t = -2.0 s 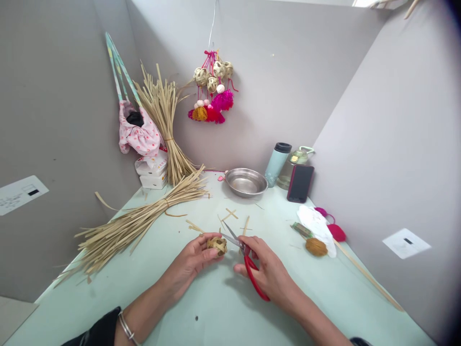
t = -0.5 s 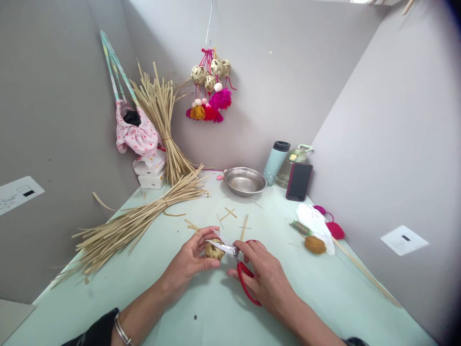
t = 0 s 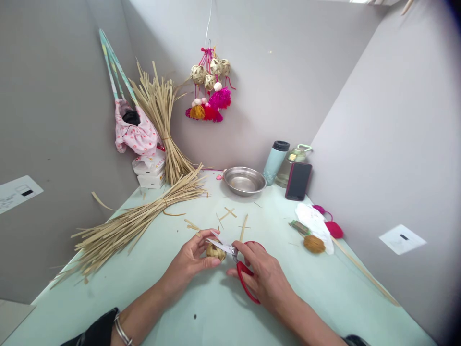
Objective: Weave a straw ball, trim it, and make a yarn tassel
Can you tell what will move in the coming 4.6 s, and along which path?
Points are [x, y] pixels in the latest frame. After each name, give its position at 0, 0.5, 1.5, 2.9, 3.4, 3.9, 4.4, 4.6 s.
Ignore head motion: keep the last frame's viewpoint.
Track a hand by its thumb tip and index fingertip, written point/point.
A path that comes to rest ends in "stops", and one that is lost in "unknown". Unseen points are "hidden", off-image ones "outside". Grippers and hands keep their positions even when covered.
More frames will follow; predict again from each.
woven straw ball: [215, 250] [218, 254] [225, 258] [227, 254] [227, 253] [224, 253] stops
red-handled scissors: [240, 259] [246, 254] [238, 256] [243, 249] [242, 249] [233, 254] stops
left hand: [221, 259]/[220, 234] [226, 261]/[222, 247] [231, 276]/[223, 242] [205, 238]/[218, 236] [223, 259]/[222, 240] [218, 254]/[219, 252] [217, 251]/[217, 258] [215, 253]/[214, 258]
right hand: [231, 268]/[232, 247] [231, 254]/[232, 242] [235, 247]/[224, 247] [236, 257]/[231, 234] [234, 262]/[231, 234] [226, 262]/[227, 237] [236, 270]/[223, 244] [233, 268]/[225, 242]

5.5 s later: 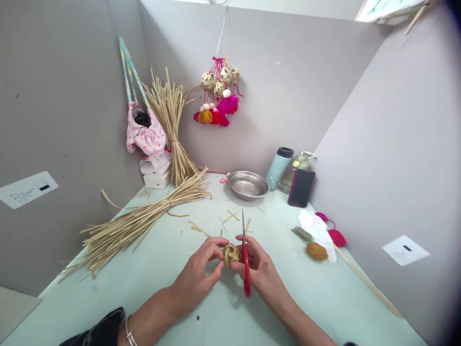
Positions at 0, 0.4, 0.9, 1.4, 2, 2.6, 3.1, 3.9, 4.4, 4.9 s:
woven straw ball: [231, 255] [232, 253] [230, 257] [232, 256] [227, 250] [221, 246] [214, 238] [216, 240] [211, 237] [213, 241]
left hand: [220, 263]/[224, 264] [223, 261]/[226, 260] [220, 256]/[225, 256] [233, 272]/[231, 243] [224, 254]/[224, 237] [215, 239]/[226, 247] [208, 234]/[219, 237] [209, 236]/[216, 238] [206, 234]/[215, 235] [208, 237]/[221, 242]
right hand: [230, 263]/[236, 238] [234, 259]/[236, 239] [231, 267]/[234, 242] [242, 253]/[232, 245] [241, 248]/[228, 251] [242, 246]/[230, 247] [232, 271]/[233, 244] [236, 263]/[236, 247] [232, 268]/[235, 242] [232, 268]/[234, 251]

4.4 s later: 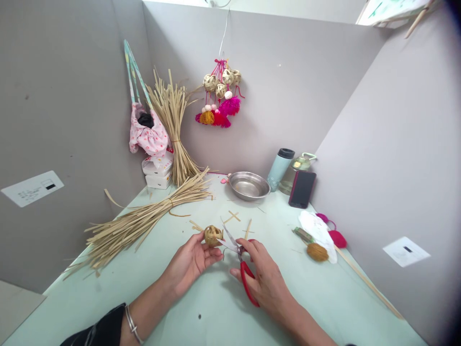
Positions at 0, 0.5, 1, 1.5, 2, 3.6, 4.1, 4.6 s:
woven straw ball: [213, 236] [215, 240] [214, 243] [218, 245] [219, 247] [219, 239] [235, 260] [276, 233]
red-handled scissors: [242, 259] [243, 262] [242, 261] [241, 261] [242, 260] hidden hidden [243, 269]
left hand: [207, 234]/[217, 235] [209, 237]/[222, 241] [208, 233]/[219, 228] [213, 239]/[221, 231] [213, 240]/[221, 233] [217, 242]/[214, 233] unknown

